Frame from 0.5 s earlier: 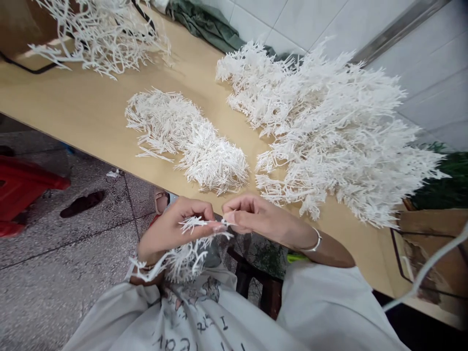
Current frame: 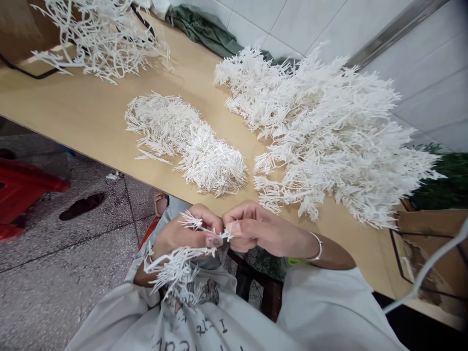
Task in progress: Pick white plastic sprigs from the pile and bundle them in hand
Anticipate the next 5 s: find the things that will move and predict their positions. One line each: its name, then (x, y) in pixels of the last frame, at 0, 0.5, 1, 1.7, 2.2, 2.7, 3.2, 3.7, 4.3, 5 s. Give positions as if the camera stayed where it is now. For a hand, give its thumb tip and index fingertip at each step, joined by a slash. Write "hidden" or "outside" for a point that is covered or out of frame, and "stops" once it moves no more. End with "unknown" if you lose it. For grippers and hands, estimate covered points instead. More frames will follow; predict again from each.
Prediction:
bunch of white plastic branches: (181, 263) (182, 236) (189, 231) (195, 233) (200, 231) (189, 243) (186, 238) (199, 237) (201, 241) (198, 236)
small white plastic sprig: hidden (235, 163) (237, 158) (216, 191) (216, 204) (220, 216) hidden hidden hidden hidden
small white plastic sprig: hidden hidden hidden hidden hidden hidden (232, 160) (209, 201) (222, 203) (217, 198)
left hand: (216, 236)/(211, 244) (190, 194)/(189, 206) (196, 184)/(193, 193) (209, 189)/(202, 201) (211, 190)/(202, 203) (212, 212)/(203, 219) (190, 182)/(186, 191) (206, 187)/(196, 204) (216, 191)/(208, 204) (210, 191)/(201, 206)
right hand: (227, 227)/(248, 239) (233, 167)/(247, 178) (236, 159)/(239, 167) (207, 214)/(214, 193) (213, 206)/(216, 203) (225, 218)/(233, 225) (232, 163)/(239, 169) (211, 209)/(208, 200) (224, 203)/(228, 204) (214, 203)/(228, 214)

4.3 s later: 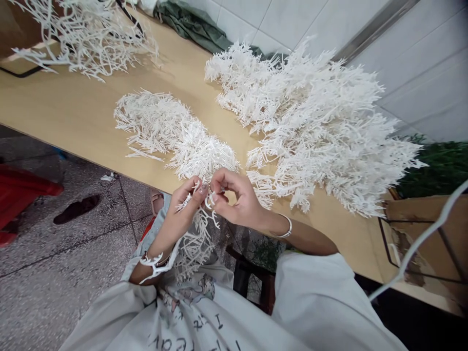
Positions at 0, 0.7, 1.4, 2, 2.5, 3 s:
small white plastic sprig: (212, 197) (207, 192) (205, 188) (211, 201) (234, 194) (218, 193)
left hand: (206, 185)/(199, 199) (200, 185)/(191, 201) (203, 193)/(202, 193) (198, 192)/(194, 207) (188, 183)/(182, 203) (211, 210)/(206, 213)
right hand: (214, 197)/(217, 197) (204, 197)/(219, 207) (203, 199)/(219, 206) (216, 196)/(218, 210) (233, 186)/(240, 205) (211, 196)/(221, 209)

